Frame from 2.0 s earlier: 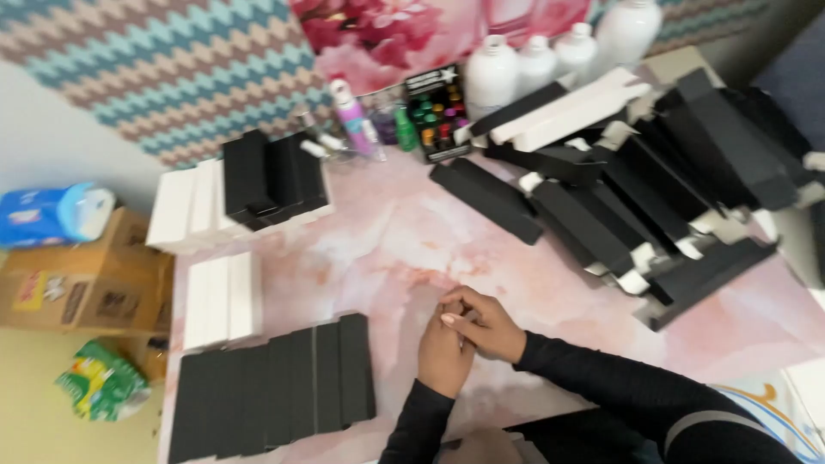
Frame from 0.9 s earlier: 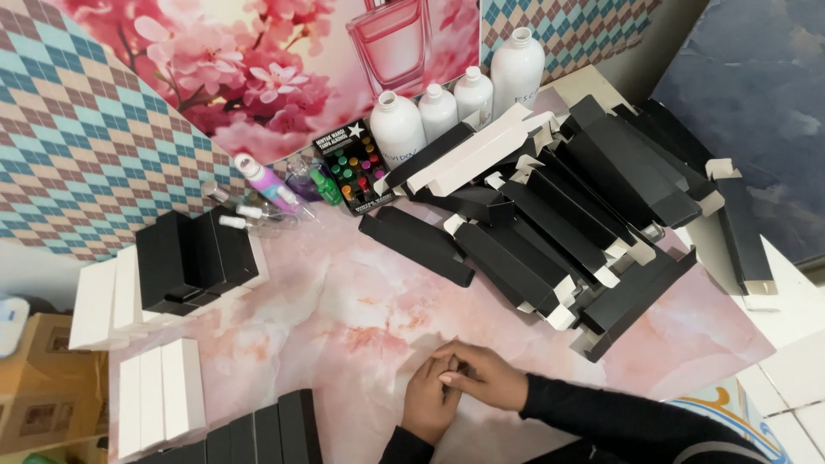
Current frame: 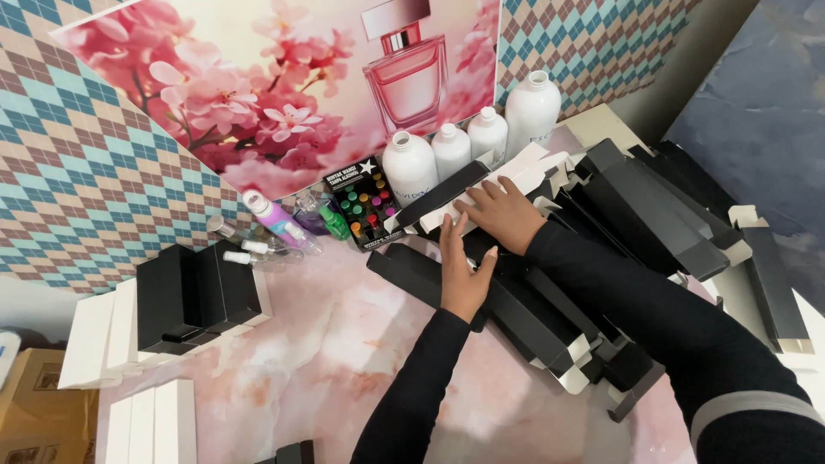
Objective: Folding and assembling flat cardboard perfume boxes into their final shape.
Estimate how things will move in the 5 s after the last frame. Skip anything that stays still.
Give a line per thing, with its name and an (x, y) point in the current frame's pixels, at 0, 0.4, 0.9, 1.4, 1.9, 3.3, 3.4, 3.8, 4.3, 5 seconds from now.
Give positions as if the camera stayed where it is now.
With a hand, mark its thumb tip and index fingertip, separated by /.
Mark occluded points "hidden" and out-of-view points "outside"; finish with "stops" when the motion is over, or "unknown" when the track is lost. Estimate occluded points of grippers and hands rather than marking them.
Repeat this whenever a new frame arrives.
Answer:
white cardboard perfume box: (483, 193) (464, 237) (431, 433) (423, 422) (429, 416) (427, 414) (425, 417) (412, 427) (418, 429) (422, 428)
left hand: (494, 249)/(464, 210) (457, 307)/(397, 297) (420, 455)/(400, 407) (425, 447)/(407, 414) (440, 453)/(428, 408) (451, 463)/(426, 405) outside/(426, 406) (432, 459)/(396, 407) (434, 446)/(422, 406) (433, 448)/(422, 408)
right hand: (490, 222)/(458, 204) (464, 256)/(446, 230) (420, 430)/(432, 364) (415, 420)/(422, 387) (431, 365)/(436, 347) outside outside (434, 443)/(431, 409) (444, 418)/(439, 402) (433, 367)/(438, 365)

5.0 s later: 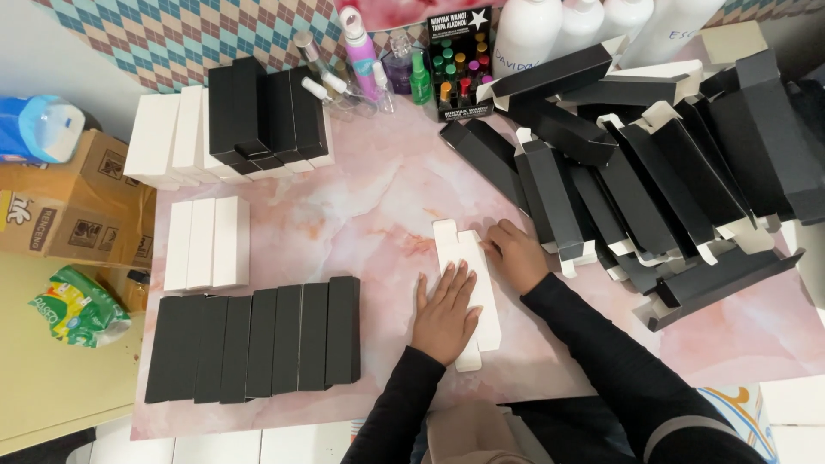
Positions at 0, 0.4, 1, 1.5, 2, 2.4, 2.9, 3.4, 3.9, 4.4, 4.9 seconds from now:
right hand: (485, 247)/(492, 246) (497, 305)/(504, 306) (479, 300)/(481, 278) (485, 304)/(486, 268) (497, 262)/(499, 255) (494, 240)/(503, 242) (492, 242)/(501, 243) (502, 281)/(508, 284) (514, 336)/(519, 339) (476, 250)/(482, 247) (473, 252)/(477, 254)

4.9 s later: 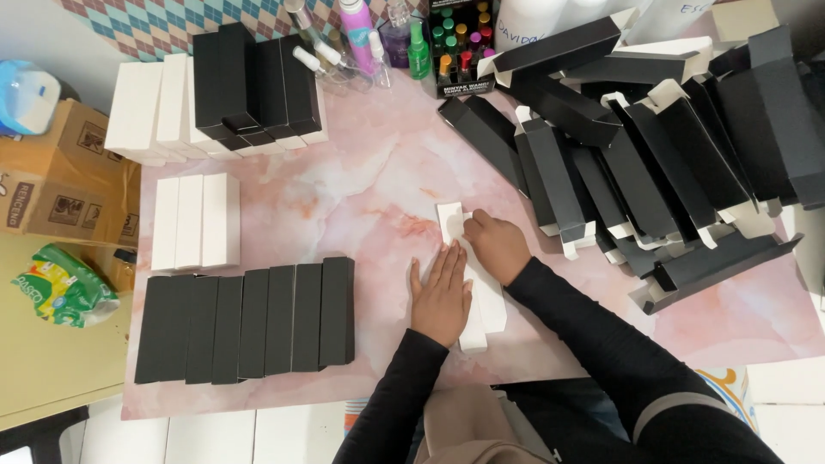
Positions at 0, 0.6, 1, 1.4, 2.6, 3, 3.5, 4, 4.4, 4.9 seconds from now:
white cardboard perfume box: (473, 277) (469, 273) (471, 275) (473, 274) (465, 280) (463, 279) (464, 278) (468, 285) (470, 286) (464, 255)
left hand: (470, 281)/(463, 250) (466, 280)/(462, 250) (466, 283)/(462, 251) (463, 280)/(449, 246) (461, 285)/(457, 251) (469, 288)/(456, 251) (470, 288)/(456, 252) (472, 294)/(458, 257) (470, 291)/(458, 249) (458, 221)/(421, 181)
right hand: (470, 234)/(474, 236) (482, 284)/(481, 286) (486, 314)/(486, 316) (502, 277)/(506, 261) (473, 237)/(472, 233) (478, 234)/(484, 236) (498, 301)/(504, 302) (498, 292)/(502, 289) (468, 226)/(474, 209) (471, 202)/(470, 189)

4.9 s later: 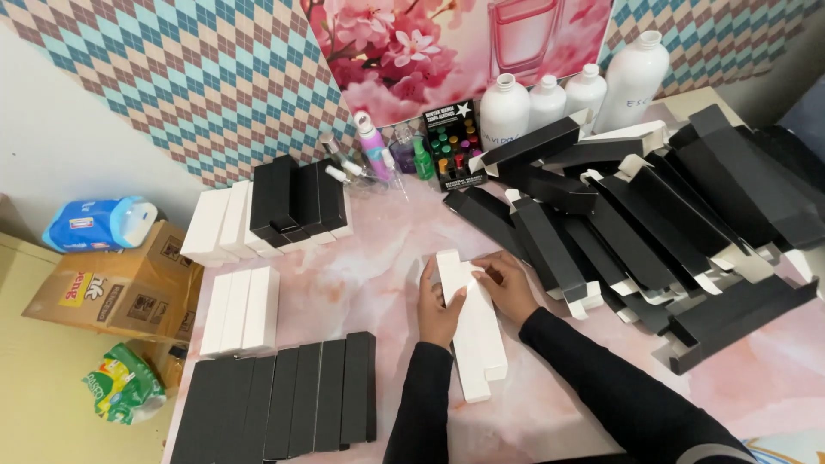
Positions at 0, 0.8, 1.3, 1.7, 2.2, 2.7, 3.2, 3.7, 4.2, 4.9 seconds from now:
white cardboard perfume box: (473, 324) (475, 332) (479, 333) (484, 330) (481, 329) (481, 320) (476, 322) (479, 322) (414, 278) (469, 298)
left hand: (463, 291)/(427, 259) (452, 288)/(427, 263) (454, 288)/(455, 285) (461, 287)/(457, 270) (445, 284)/(444, 264) (455, 282)/(449, 266) (464, 293)/(449, 267) (447, 284)/(448, 262) (421, 267)/(420, 257) (473, 297)/(465, 279)
right hand: (473, 274)/(472, 263) (464, 278)/(465, 283) (465, 276)/(465, 280) (469, 275)/(467, 276) (458, 287)/(453, 266) (467, 274)/(471, 275) (462, 279)/(463, 276) (474, 266)/(478, 275) (479, 260)/(469, 275) (472, 268)/(475, 242)

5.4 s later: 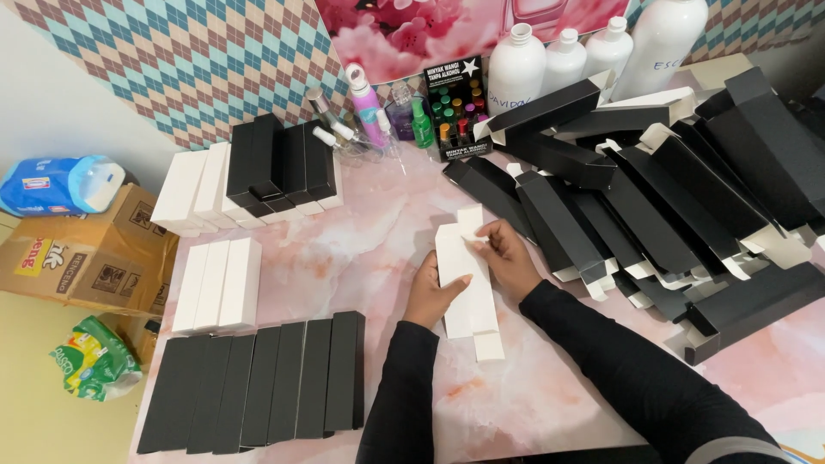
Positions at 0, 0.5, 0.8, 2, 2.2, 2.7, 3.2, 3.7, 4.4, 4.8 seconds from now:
white cardboard perfume box: (467, 280) (470, 295) (470, 297) (472, 297) (468, 296) (469, 297) (468, 296) (460, 252) (451, 248) (440, 253)
left hand: (470, 277)/(458, 261) (458, 260)/(444, 238) (448, 257)/(442, 246) (459, 260)/(451, 249) (455, 260)/(445, 249) (458, 263)/(447, 250) (457, 261)/(444, 243) (444, 255)/(429, 231) (441, 252)/(433, 229) (424, 246)/(403, 227)
right hand: (473, 242)/(478, 237) (467, 256)/(470, 234) (467, 258)/(474, 210) (464, 254)/(471, 259) (462, 250)/(470, 251) (462, 256)/(465, 254) (465, 253)/(467, 249) (481, 235)/(490, 225) (471, 242)/(469, 233) (463, 253)/(459, 229)

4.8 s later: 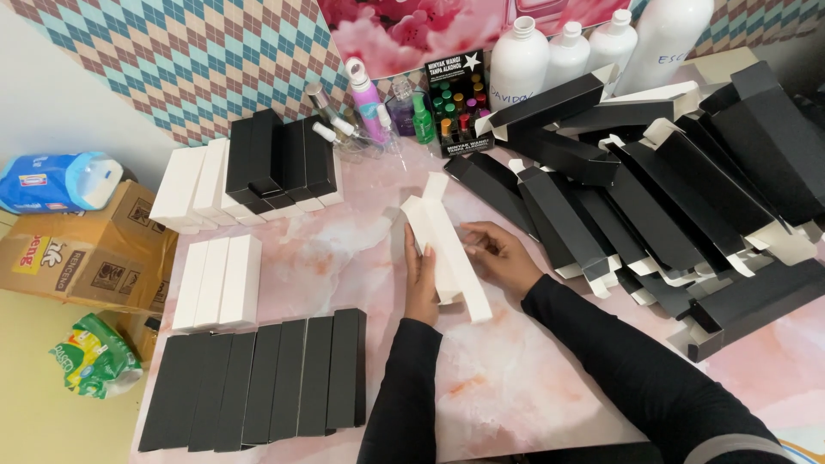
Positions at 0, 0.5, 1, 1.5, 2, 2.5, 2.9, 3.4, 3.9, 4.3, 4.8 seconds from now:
white cardboard perfume box: (442, 250) (449, 269) (491, 285) (463, 274) (437, 259) (465, 282) (468, 284) (466, 291) (458, 271) (472, 240) (461, 251)
left hand: (426, 244)/(404, 224) (431, 249)/(456, 241) (490, 285)/(463, 238) (429, 250)/(448, 236) (438, 246)/(419, 233) (468, 265)/(423, 224) (458, 256)/(450, 244) (448, 249)/(443, 248) (424, 247)/(406, 238) (449, 255)/(438, 235) (459, 262)/(445, 243)
right hand: (465, 250)/(461, 226) (465, 257)/(469, 229) (474, 244)/(479, 217) (477, 252)/(468, 239) (462, 259)/(462, 269) (467, 253)/(467, 240) (465, 252)/(469, 227) (457, 261)/(459, 243) (467, 256)/(472, 245) (491, 231)/(498, 219) (481, 256)/(486, 256)

